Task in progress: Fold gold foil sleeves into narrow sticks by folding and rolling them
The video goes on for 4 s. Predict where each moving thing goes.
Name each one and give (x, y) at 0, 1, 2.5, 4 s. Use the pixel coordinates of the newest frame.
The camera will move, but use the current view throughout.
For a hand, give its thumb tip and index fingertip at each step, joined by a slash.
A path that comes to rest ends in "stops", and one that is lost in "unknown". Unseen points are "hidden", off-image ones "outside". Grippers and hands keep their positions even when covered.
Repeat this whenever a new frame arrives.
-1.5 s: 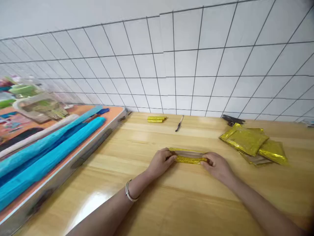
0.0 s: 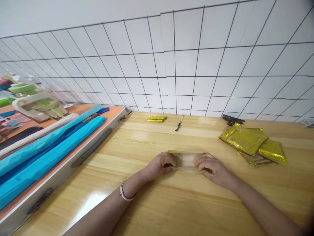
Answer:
left hand: (176, 168)/(176, 169) (173, 161)/(174, 163) (186, 186)/(189, 168) (179, 163)/(177, 163)
right hand: (202, 171)/(201, 173) (198, 165)/(201, 173) (200, 163)/(198, 157) (200, 153)/(195, 150)

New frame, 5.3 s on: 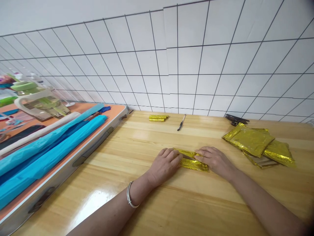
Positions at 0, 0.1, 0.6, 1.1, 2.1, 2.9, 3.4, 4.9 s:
gold foil sleeve: (190, 160) (190, 160) (191, 161) (191, 161) (188, 160) (186, 164) stops
left hand: (180, 163)/(184, 156) (179, 163)/(185, 155) (181, 164)/(184, 157) (181, 164)/(184, 157) (176, 170)/(182, 156) (175, 161)/(179, 155) (174, 157)/(179, 154) (181, 162)/(182, 162)
right hand: (205, 158)/(195, 158) (205, 159)/(195, 158) (206, 160)/(197, 160) (212, 163)/(199, 160) (191, 180)/(190, 162) (192, 181)/(184, 170) (196, 180)/(185, 174) (195, 180)/(183, 175)

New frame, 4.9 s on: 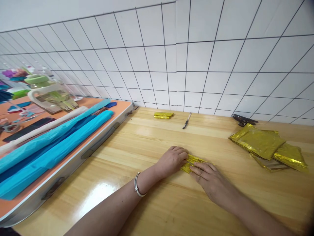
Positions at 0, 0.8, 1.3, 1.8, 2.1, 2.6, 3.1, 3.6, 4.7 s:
gold foil sleeve: (192, 165) (194, 164) (194, 167) (195, 168) (195, 167) (202, 168) stops
left hand: (187, 161)/(188, 161) (187, 169)/(191, 163) (190, 195)/(193, 164) (191, 194)/(193, 166) (191, 188)/(194, 169) (197, 202)/(203, 182) (196, 188)/(205, 181) (197, 178)/(200, 159) (202, 181)/(203, 159)
right hand: (201, 179)/(188, 174) (202, 180)/(190, 174) (205, 201)/(196, 176) (219, 200)/(209, 182) (221, 192)/(213, 179) (209, 158)/(205, 150) (203, 166)/(199, 153) (203, 167)/(199, 154) (208, 167)/(200, 154)

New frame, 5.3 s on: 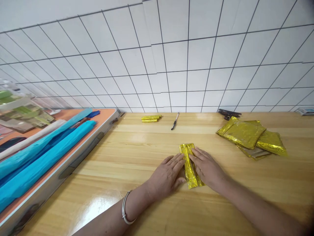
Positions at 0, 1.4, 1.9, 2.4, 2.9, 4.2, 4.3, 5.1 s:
left hand: (187, 182)/(188, 161) (187, 183)/(193, 165) (188, 183)/(193, 163) (188, 183)/(195, 166) (193, 185)/(195, 165) (196, 185)/(197, 165) (196, 186)/(197, 165) (196, 187)/(200, 167)

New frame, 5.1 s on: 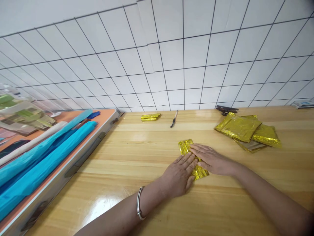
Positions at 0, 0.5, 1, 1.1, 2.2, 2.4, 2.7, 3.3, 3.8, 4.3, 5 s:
left hand: (195, 179)/(198, 161) (195, 179)/(199, 161) (194, 179)/(196, 168) (195, 179)/(196, 168) (195, 179)/(198, 161) (195, 178)/(198, 160) (196, 183)/(199, 163) (199, 205)/(206, 180) (198, 172)/(204, 168) (201, 178)/(205, 160) unknown
right hand: (199, 164)/(190, 149) (199, 162)/(190, 149) (186, 164)/(178, 153) (185, 163)/(178, 151) (181, 145)/(177, 134) (174, 146)/(172, 134) stops

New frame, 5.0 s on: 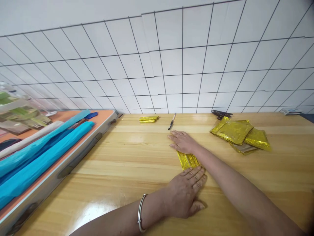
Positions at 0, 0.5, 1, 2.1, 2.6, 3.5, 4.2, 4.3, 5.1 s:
right hand: (171, 146)/(169, 136) (170, 139)/(169, 135) (170, 134)/(169, 133) (176, 156)/(169, 146) unknown

